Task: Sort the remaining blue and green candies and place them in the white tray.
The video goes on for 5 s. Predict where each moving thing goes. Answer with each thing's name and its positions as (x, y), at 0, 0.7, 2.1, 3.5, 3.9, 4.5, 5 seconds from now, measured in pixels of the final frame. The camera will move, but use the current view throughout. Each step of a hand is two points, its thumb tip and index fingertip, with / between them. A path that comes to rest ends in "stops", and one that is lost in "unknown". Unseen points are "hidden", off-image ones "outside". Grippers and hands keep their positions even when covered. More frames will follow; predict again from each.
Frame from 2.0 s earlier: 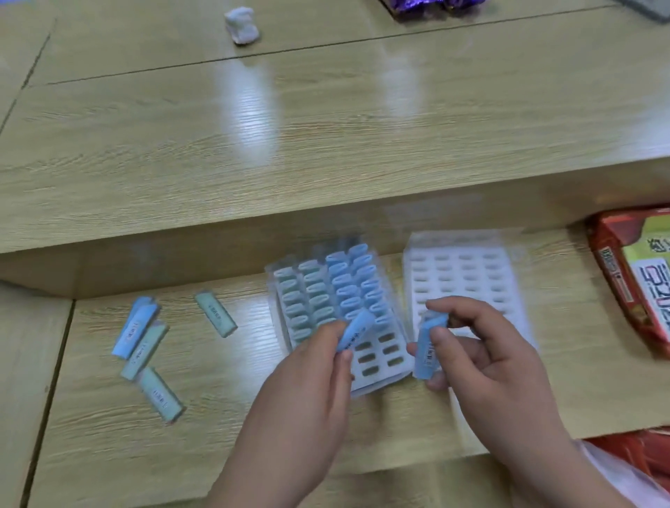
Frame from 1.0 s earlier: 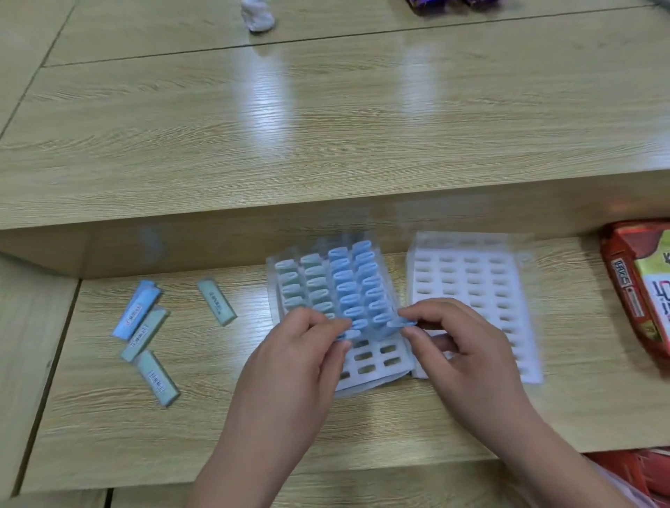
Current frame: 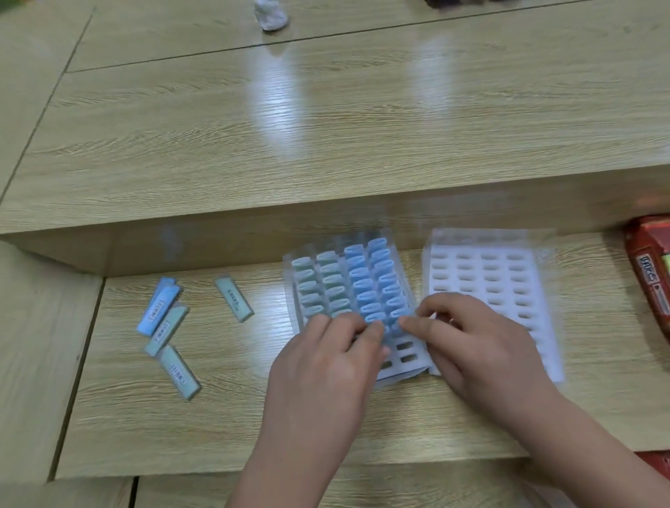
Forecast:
green wrapped candy: (233, 299) (219, 285) (406, 356) (380, 366) hidden hidden hidden
green wrapped candy: (179, 371) (164, 379) (357, 383) (344, 363) hidden hidden hidden
green wrapped candy: (165, 330) (165, 330) (165, 330) (165, 330) (165, 330) (174, 315) (202, 332)
blue wrapped candy: (159, 309) (159, 309) (159, 309) (159, 309) (159, 309) (162, 304) (156, 340)
left hand: (380, 350)/(373, 329) (165, 341)/(148, 364) (356, 385)/(361, 376) (338, 377)/(339, 361) (206, 356)/(209, 340) (152, 307)/(146, 293) (158, 353)/(139, 331)
right hand: (429, 333)/(405, 321) (209, 288)/(225, 274) (407, 363)/(403, 348) (392, 369)/(382, 351) (288, 326)/(276, 317) (153, 320)/(188, 287) (194, 330)/(216, 318)

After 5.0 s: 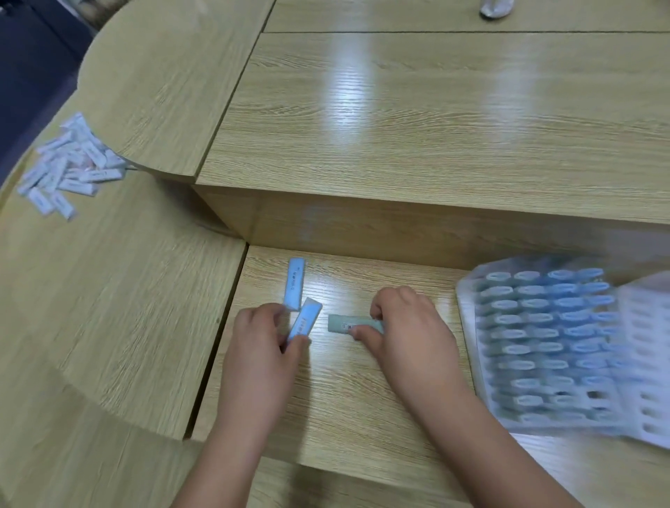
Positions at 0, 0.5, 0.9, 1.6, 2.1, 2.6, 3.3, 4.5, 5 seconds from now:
green wrapped candy: (355, 325) (536, 475) outside (653, 424) (620, 415) (639, 421) (633, 417) hidden hidden
blue wrapped candy: (304, 322) (382, 370) (659, 421) (644, 403) (619, 393) (617, 388) (597, 383) (596, 396) (596, 396)
left hand: (302, 335)/(285, 309) (378, 383)/(386, 374) (638, 430)/(645, 399) (640, 412)/(622, 396) (593, 412)/(611, 389) (600, 413)/(617, 392) (596, 410)/(596, 382) (272, 318)/(262, 294) (260, 304)/(258, 278)
right hand: (349, 322)/(373, 314) (553, 493)/(558, 457) outside outside (647, 449)/(634, 411) (661, 434)/(640, 407) (657, 430)/(637, 403) (376, 344)/(366, 312) (282, 294)/(311, 275)

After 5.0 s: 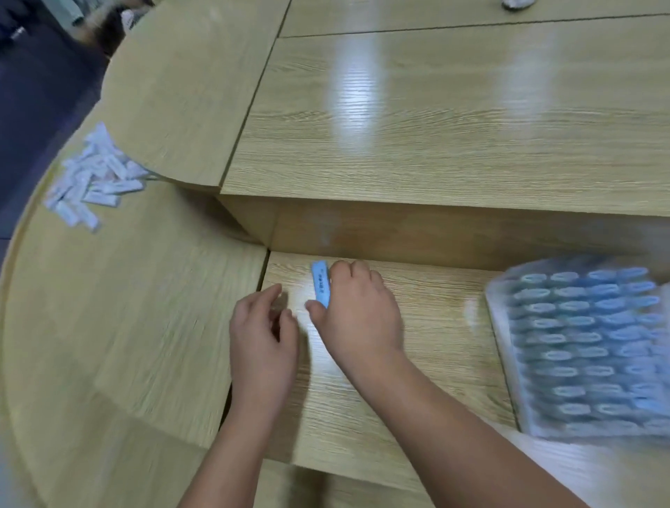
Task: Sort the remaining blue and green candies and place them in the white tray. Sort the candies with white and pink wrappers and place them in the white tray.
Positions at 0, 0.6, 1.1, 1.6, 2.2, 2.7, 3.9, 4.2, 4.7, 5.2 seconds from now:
blue wrapped candy: (320, 284) (535, 355) outside (669, 392) outside hidden hidden hidden hidden hidden
left hand: (284, 311)/(281, 284) (444, 344)/(439, 309) outside/(639, 322) outside/(632, 320) outside/(632, 322) outside/(472, 489) outside outside outside outside
right hand: (306, 300)/(334, 280) (538, 378)/(561, 366) outside outside outside outside outside outside outside outside

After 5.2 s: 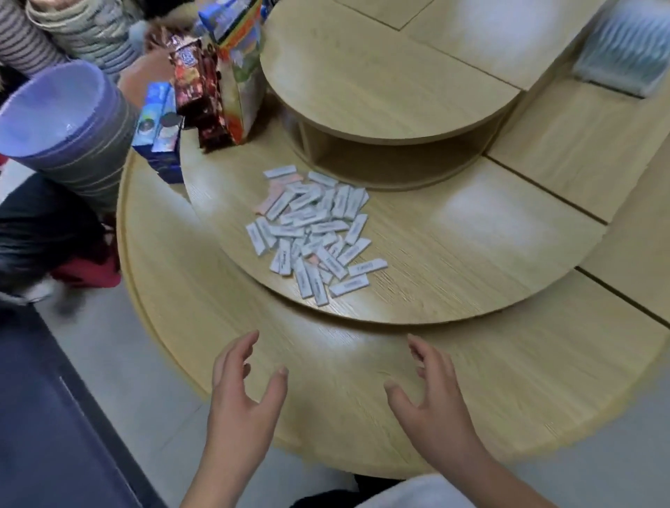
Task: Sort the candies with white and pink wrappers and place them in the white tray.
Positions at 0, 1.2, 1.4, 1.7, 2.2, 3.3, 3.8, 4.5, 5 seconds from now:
bunch of white and pink candies: (312, 228) (315, 199) (316, 199) (311, 194) (310, 189) (309, 179) (312, 178) (325, 180) (415, 226)
left hand: (280, 370)/(262, 334) (302, 193)/(297, 164) (306, 192)/(298, 164) (302, 189)/(293, 166) (301, 181)/(295, 162) (304, 172)/(307, 155) (308, 174)/(311, 157) (322, 183)/(329, 159) (412, 232)/(424, 202)
right hand: (386, 385)/(404, 339) (317, 198)/(358, 191) (316, 197)/(356, 191) (309, 196)/(342, 184) (314, 190)/(329, 173) (313, 186)/(320, 168) (316, 185)/(323, 169) (326, 188)/(330, 167) (419, 243)/(425, 217)

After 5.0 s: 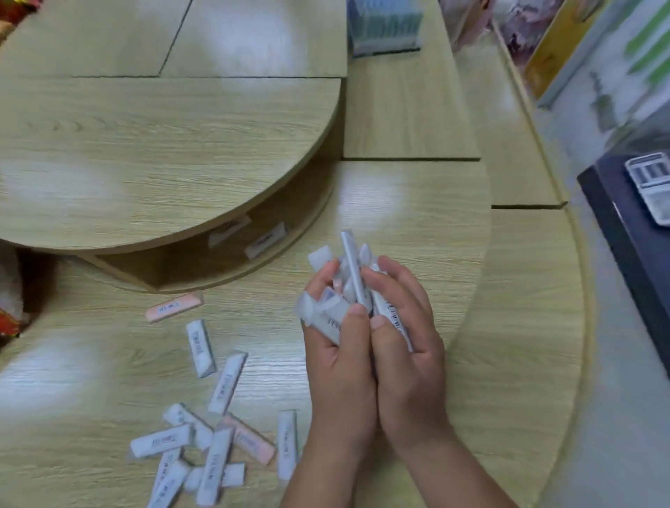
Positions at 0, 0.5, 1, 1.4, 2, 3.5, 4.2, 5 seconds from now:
blue wrapped candy: hidden hidden hidden hidden hidden outside outside (392, 17)
bunch of white and pink candies: (351, 295) outside outside outside outside (389, 59) (394, 59) (394, 59)
left hand: (355, 306)/(343, 262) outside outside outside outside (401, 40)/(379, 43) (381, 21)/(369, 21) (373, 32)/(369, 46)
right hand: (377, 318)/(358, 278) outside outside outside outside (404, 35)/(379, 24) (408, 1)/(400, 2) (460, 11)/(446, 3)

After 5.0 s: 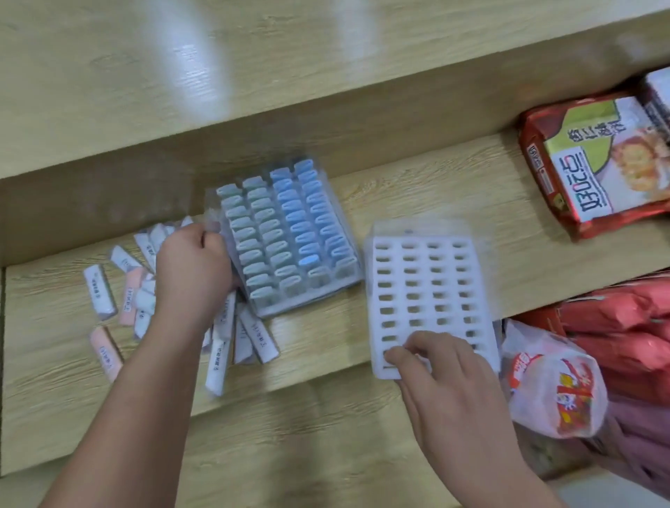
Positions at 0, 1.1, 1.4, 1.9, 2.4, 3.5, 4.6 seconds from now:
blue wrapped candy: (309, 260) (356, 259) (356, 259) (355, 252) (362, 251) (463, 228) (463, 228)
white tray of blue and green candies: (286, 237) (333, 230) (333, 230) (330, 230) (337, 225) (426, 199) (426, 199)
empty white slotted tray: (429, 301) (352, 377) (312, 380) (203, 389) (218, 317) (306, 237) (296, 229)
white wrapped candy: (259, 334) (259, 334) (259, 334) (259, 334) (259, 334) (259, 334) (228, 313)
left hand: (206, 240)/(228, 243) (316, 360)/(328, 343) (279, 391)/(286, 344) (143, 395)/(166, 358) (153, 334)/(178, 300) (249, 251)/(277, 216) (229, 392)/(203, 390)
right hand: (416, 394)/(394, 359) (308, 455)/(301, 430) (293, 492)/(291, 438) (393, 261)/(375, 238) (402, 264)/(379, 233) (357, 309)/(359, 277) (249, 334)/(261, 327)

